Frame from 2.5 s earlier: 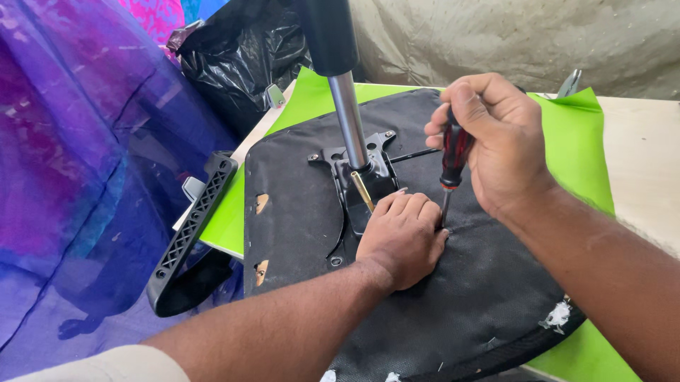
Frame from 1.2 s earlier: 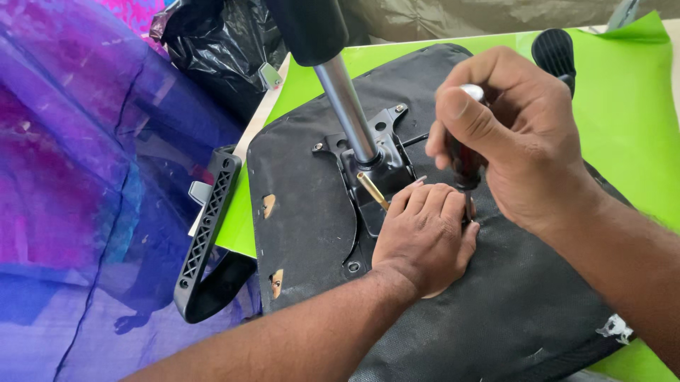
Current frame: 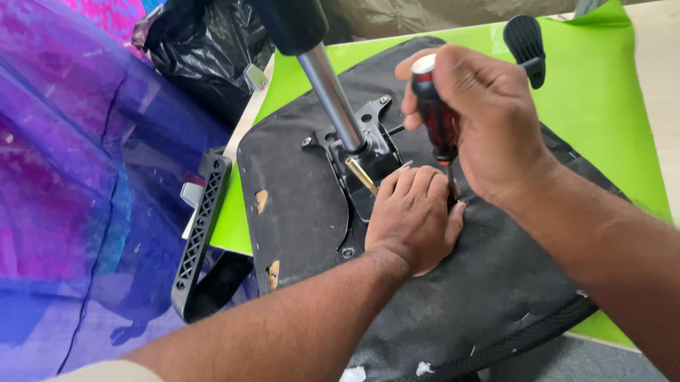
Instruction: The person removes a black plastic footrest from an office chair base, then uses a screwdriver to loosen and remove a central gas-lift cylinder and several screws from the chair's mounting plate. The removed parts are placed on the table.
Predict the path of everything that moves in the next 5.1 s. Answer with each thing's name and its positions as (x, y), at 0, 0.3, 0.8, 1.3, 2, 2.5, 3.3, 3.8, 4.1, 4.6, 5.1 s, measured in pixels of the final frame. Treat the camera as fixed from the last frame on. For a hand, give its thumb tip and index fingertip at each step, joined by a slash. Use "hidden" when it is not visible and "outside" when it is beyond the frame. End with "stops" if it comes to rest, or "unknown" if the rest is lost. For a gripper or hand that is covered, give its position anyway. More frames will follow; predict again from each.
red and black screwdriver: (441, 136) (442, 146) (447, 132) (467, 124) (468, 125) (475, 116) (472, 123) (466, 123) (471, 117) (496, 109) (487, 107)
left hand: (465, 207)/(447, 187) (465, 208)/(447, 185) (466, 206)/(448, 185) (465, 205)/(450, 192) (464, 194)/(453, 179) (473, 192)/(457, 179) (474, 188)/(453, 180) (475, 187)/(459, 167) (479, 183)/(461, 168) (474, 186)/(466, 176) (479, 193)/(471, 184)
right hand: (450, 54)/(409, 72) (422, 84)/(420, 66) (442, 55)/(430, 49) (477, 26)/(457, 58) (488, 93)/(445, 94) (460, 87)/(438, 20) (458, 80)/(450, 55) (443, 76)/(442, 55) (456, 56)/(443, 41) (459, 48)/(486, 44) (485, 54)/(461, 40)

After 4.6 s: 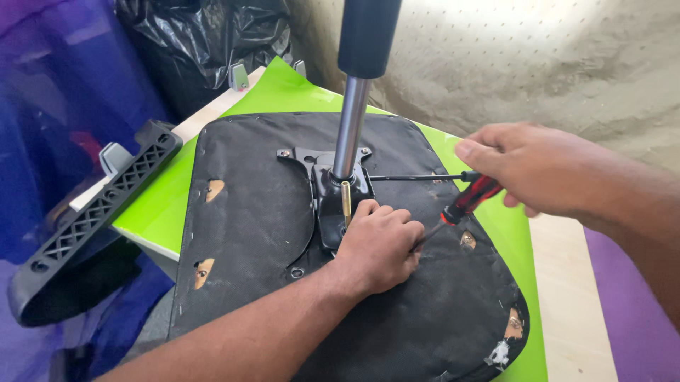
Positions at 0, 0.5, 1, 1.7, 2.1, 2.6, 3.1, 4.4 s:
left hand: (417, 254)/(414, 244) (419, 261)/(415, 252) (419, 259)/(406, 247) (416, 262)/(409, 248) (425, 261)/(409, 243) (429, 264)/(408, 243) (414, 263)/(408, 252) (431, 267)/(403, 250)
right hand: (465, 152)/(472, 160) (480, 164)/(466, 148) (473, 157)/(494, 172) (470, 142)/(486, 163) (479, 167)/(459, 138) (480, 175)/(481, 162) (474, 165)/(475, 168) (477, 154)/(471, 154)

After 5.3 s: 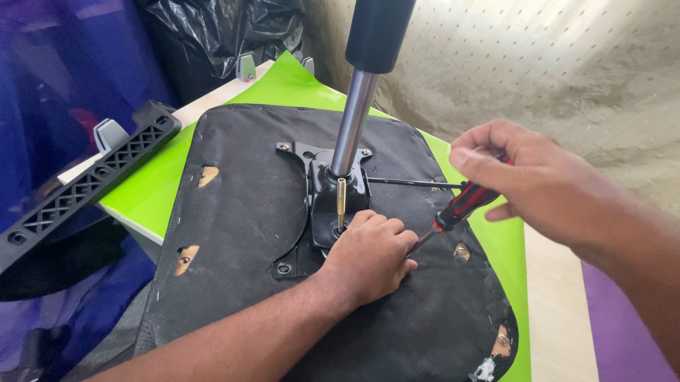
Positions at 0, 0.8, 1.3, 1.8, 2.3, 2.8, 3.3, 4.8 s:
left hand: (414, 268)/(406, 252) (404, 270)/(397, 262) (411, 273)/(397, 261) (416, 271)/(400, 255) (417, 274)/(398, 257) (410, 281)/(399, 259) (413, 278)/(408, 256) (412, 277)/(407, 258)
right hand: (466, 154)/(463, 157) (476, 166)/(475, 174) (482, 177)/(473, 165) (478, 168)/(470, 150) (468, 165)/(488, 141) (472, 192)/(450, 159) (464, 158)/(465, 144) (490, 186)/(460, 141)

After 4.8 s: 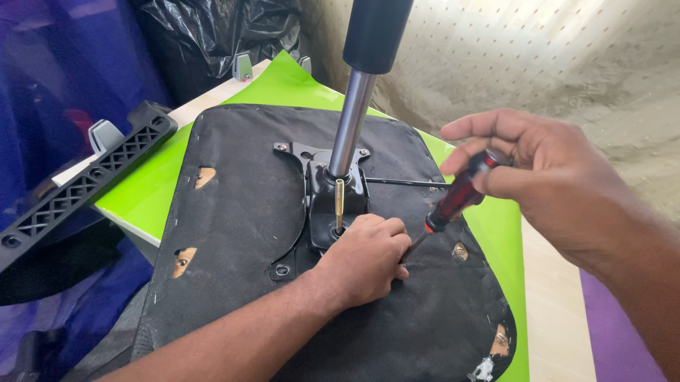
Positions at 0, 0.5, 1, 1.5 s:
red and black screwdriver: (450, 205) (455, 213) (445, 215) (452, 225)
right hand: (484, 184)/(454, 139) (465, 164)/(466, 163) (465, 176)/(454, 130) (437, 182)/(448, 181)

